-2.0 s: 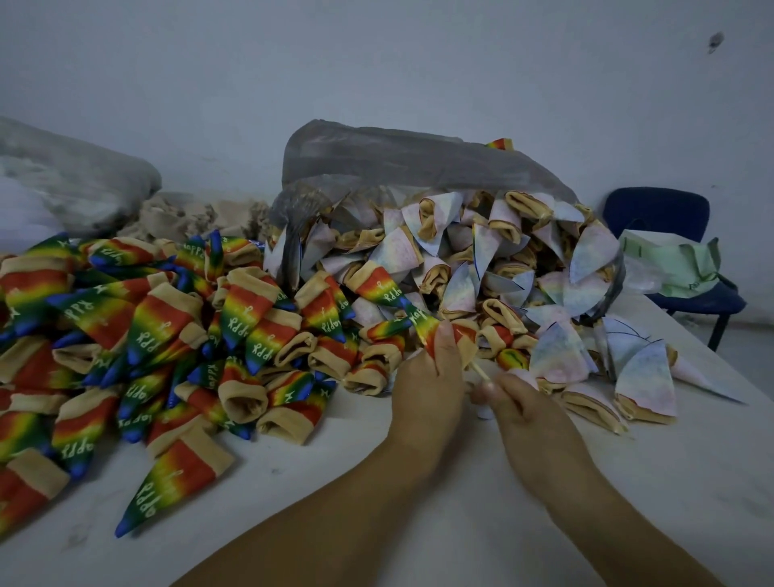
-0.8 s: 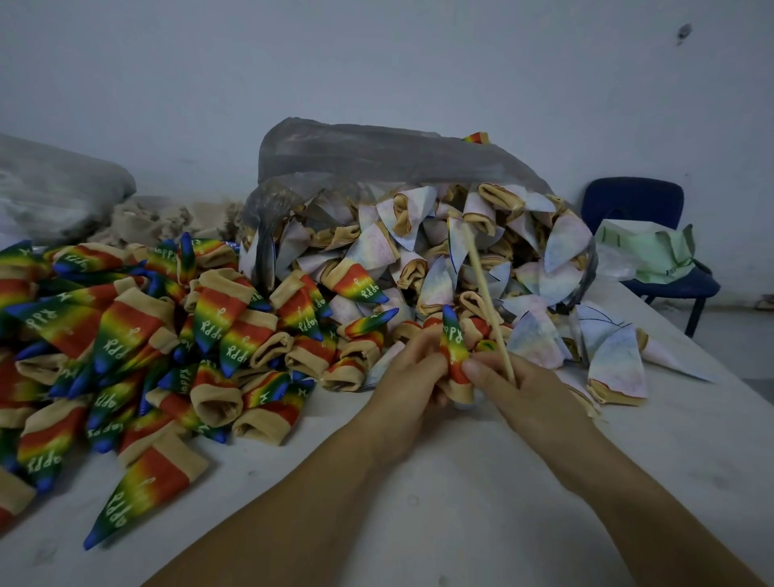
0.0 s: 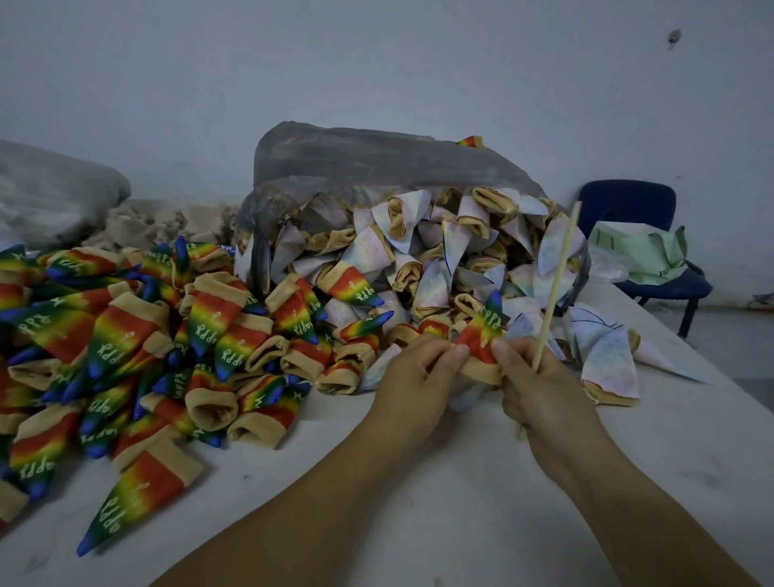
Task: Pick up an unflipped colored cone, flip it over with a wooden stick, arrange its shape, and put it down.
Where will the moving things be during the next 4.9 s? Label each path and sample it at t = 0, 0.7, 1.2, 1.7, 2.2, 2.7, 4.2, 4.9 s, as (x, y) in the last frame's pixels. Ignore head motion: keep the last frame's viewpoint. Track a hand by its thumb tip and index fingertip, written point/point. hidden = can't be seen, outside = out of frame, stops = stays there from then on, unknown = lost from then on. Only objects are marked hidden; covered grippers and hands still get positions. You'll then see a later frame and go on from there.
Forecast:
wooden stick: (550, 309) (465, 322) (551, 305) (543, 294) (465, 317) (454, 350) (488, 333) (477, 329)
rainbow fabric cone: (483, 338) (468, 358) (483, 347) (482, 344) (415, 339) (371, 325) (420, 327) (400, 314)
left hand: (462, 341)/(472, 360) (466, 349)/(464, 349) (471, 352)/(492, 348) (462, 345)/(483, 349) (410, 317)/(436, 317) (351, 311)/(383, 305) (421, 322)/(447, 319) (408, 314)/(432, 307)
right hand: (495, 338)/(491, 353) (473, 351)/(480, 364) (497, 338)/(484, 344) (501, 331)/(498, 347) (473, 346)/(476, 361) (497, 360)/(500, 364) (521, 343)/(517, 349) (512, 347)/(511, 366)

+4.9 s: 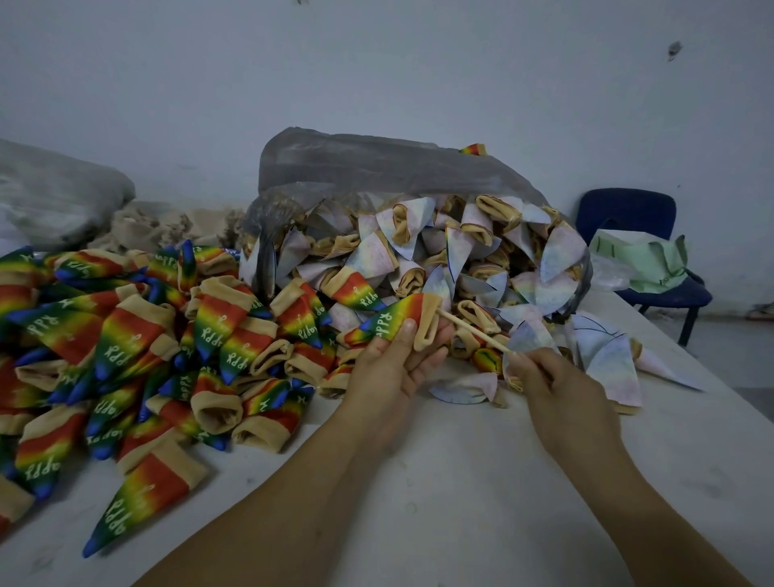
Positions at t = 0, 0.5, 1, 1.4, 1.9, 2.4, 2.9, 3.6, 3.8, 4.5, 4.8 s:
wooden stick: (480, 335) (519, 328) (483, 315) (507, 302) (480, 318) (479, 312) (530, 305) (508, 343) (500, 328) (496, 307) (478, 311)
rainbow fabric cone: (404, 320) (378, 330) (460, 359) (460, 368) (457, 382) (449, 377) (475, 352) (274, 289) stops
rainbow fabric cone with pale lining: (467, 389) (467, 389) hidden hidden hidden hidden hidden (493, 391) (485, 396) (481, 352) (476, 355)
left hand: (413, 320)/(436, 313) (393, 336)/(398, 326) (468, 358)/(476, 351) (452, 342)/(460, 337) (468, 360)/(469, 351) (434, 330)/(455, 337) (481, 367)/(488, 372) (484, 412)/(496, 375) (465, 390)/(479, 383) (500, 361)/(465, 319) (476, 351)/(492, 333)
right hand: (515, 354)/(514, 373) (539, 361)/(542, 376) (476, 358)/(475, 371) (482, 352)/(476, 362) (475, 359)/(473, 375) (467, 359)/(467, 374) (491, 353)/(499, 373) (504, 364)/(502, 380) (506, 373)/(492, 372) (505, 344)/(501, 362) (491, 350)/(485, 358)

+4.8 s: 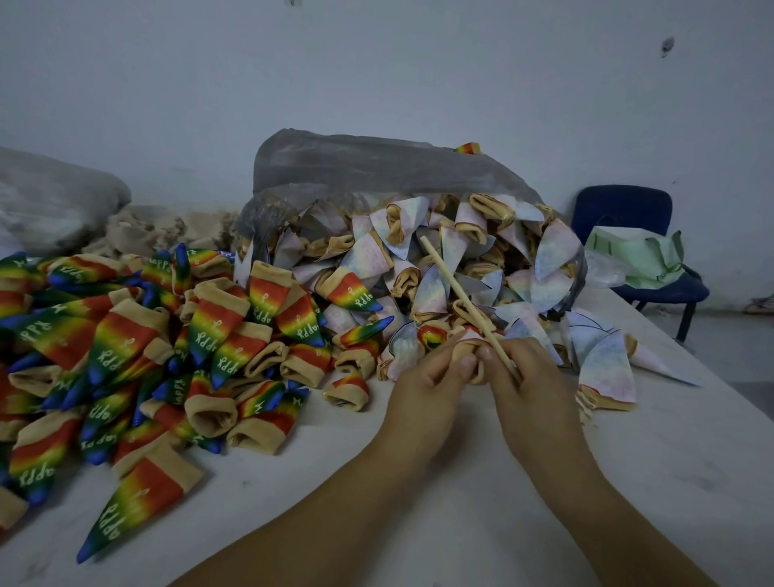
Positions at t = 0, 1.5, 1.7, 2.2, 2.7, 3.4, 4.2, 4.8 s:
wooden stick: (472, 310) (480, 308) (441, 322) (530, 303) (559, 324) (519, 321) (495, 297) (491, 310)
rainbow fabric cone with pale lining: (469, 355) (454, 352) (451, 351) (459, 364) (463, 359) (445, 374) (448, 363) (469, 377)
left hand: (471, 350)/(485, 331) (445, 337)/(462, 345) (441, 335)/(465, 342) (449, 334)/(471, 350) (442, 348)/(451, 350) (426, 342)/(440, 349) (385, 316)/(393, 328) (414, 341)/(392, 313)
right hand: (485, 349)/(479, 357) (461, 353)/(468, 356) (463, 362)/(460, 346) (477, 360)/(477, 365) (487, 357)/(497, 370) (467, 379)/(466, 380) (463, 337)/(451, 343) (482, 347)/(474, 372)

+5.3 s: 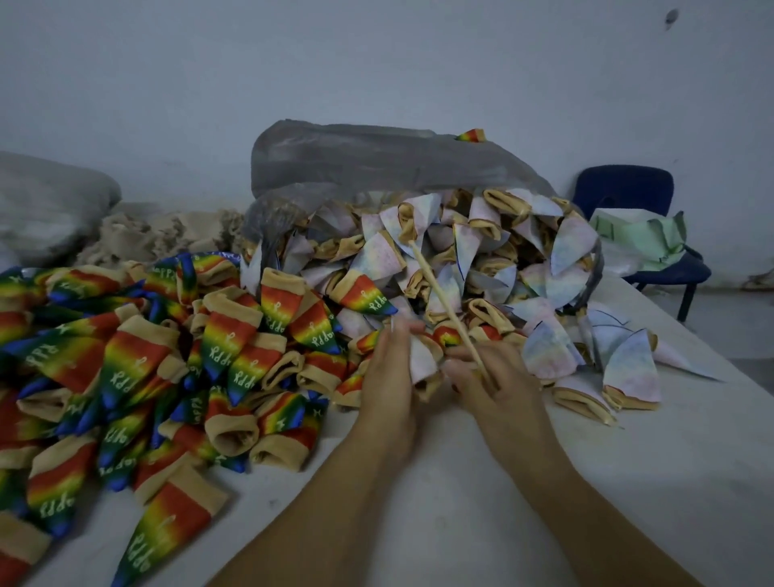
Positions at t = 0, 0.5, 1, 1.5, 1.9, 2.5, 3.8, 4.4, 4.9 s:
wooden stick: (455, 320) (469, 306) (495, 298) (506, 290) (509, 294) (470, 304) (530, 332) (549, 301) (457, 362)
rainbow fabric cone with pale lining: (422, 362) (448, 357) (459, 351) (455, 367) (469, 380) (452, 351) (457, 364) (477, 364) (408, 339)
left hand: (400, 318)/(427, 327) (424, 322)/(455, 334) (459, 353)/(468, 341) (454, 345)/(478, 346) (472, 356)/(490, 357) (435, 343)/(459, 339) (438, 338)/(447, 355) (520, 362)/(508, 334) (403, 313)/(421, 312)
right hand: (451, 361)/(446, 354) (463, 351)/(458, 353) (479, 340)/(464, 350) (473, 329)/(455, 341) (491, 331)/(465, 363) (464, 344)/(455, 335) (483, 344)/(464, 339) (495, 337)/(472, 337) (507, 387)/(520, 417)

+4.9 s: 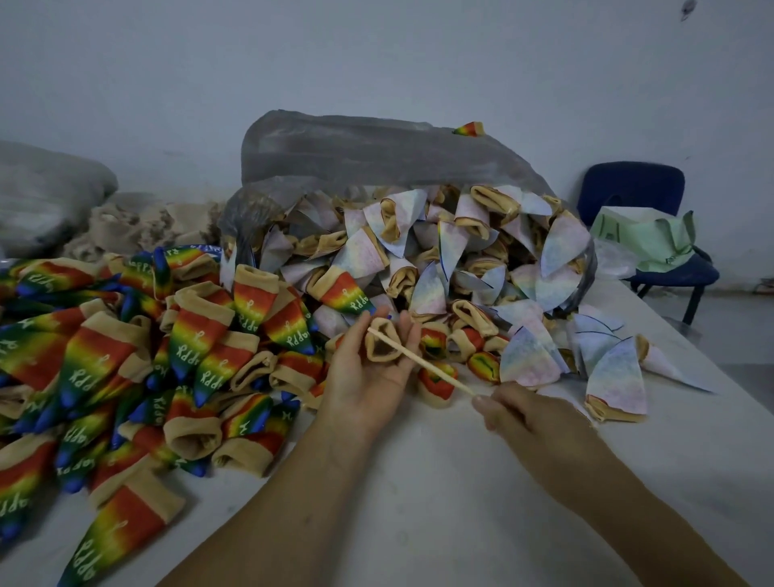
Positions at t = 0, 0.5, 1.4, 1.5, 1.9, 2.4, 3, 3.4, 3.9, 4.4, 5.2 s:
wooden stick: (429, 367) (440, 380) (449, 382) (459, 390) (434, 393) (431, 379) (430, 373) (447, 374) (443, 374) (450, 370) (458, 376)
rainbow fabric cone with pale lining: (382, 340) (389, 355) (396, 359) (383, 344) (372, 337) (377, 328) (391, 337) (400, 335) (401, 336) (409, 334) (413, 337)
left hand: (377, 313)/(397, 313) (406, 326)/(399, 316) (409, 319)/(398, 359) (415, 322)/(403, 368) (404, 308)/(412, 364) (387, 301)/(413, 362) (365, 313)/(415, 346) (402, 310)/(421, 361) (403, 320)/(421, 364) (397, 315)/(414, 330) (410, 315)/(451, 363)
right hand: (479, 395)/(493, 426) (478, 397)/(469, 399) (475, 398)/(485, 412) (479, 400)/(488, 416) (442, 397)/(443, 443) (457, 397)/(442, 419) (449, 386)/(440, 424) (476, 391)/(481, 425) (461, 387)/(460, 418) (475, 392)/(474, 427) (467, 391)/(458, 414)

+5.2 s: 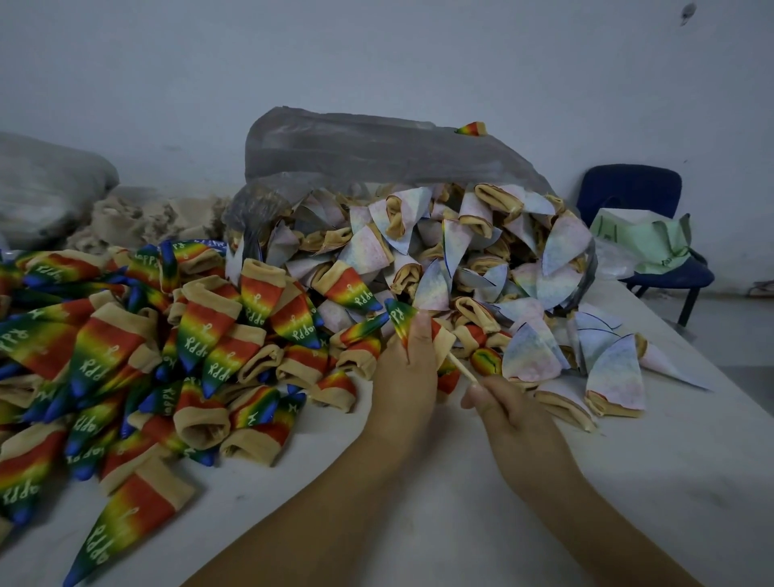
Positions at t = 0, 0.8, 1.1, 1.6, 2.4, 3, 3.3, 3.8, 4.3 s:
wooden stick: (463, 369) (457, 379) (460, 375) (444, 382) (444, 376) (469, 358) (476, 359) (472, 360) (482, 361)
rainbow fabric cone with pale lining: (420, 330) (403, 358) (388, 341) (391, 334) (405, 349) (427, 329) (435, 329) (427, 324) (436, 327)
left hand: (417, 310)/(458, 356) (422, 329)/(431, 346) (412, 299)/(421, 353) (420, 313)/(429, 364) (373, 313)/(423, 350) (406, 313)/(437, 339) (419, 317)/(447, 331) (408, 317)/(423, 315) (431, 319)/(441, 328)
right hand: (472, 384)/(462, 407) (483, 394)/(476, 408) (500, 395)/(489, 404) (461, 401)/(450, 421) (459, 386)/(455, 413) (489, 377)/(485, 408) (489, 375)/(494, 400) (494, 373)/(486, 383) (493, 373)/(488, 385)

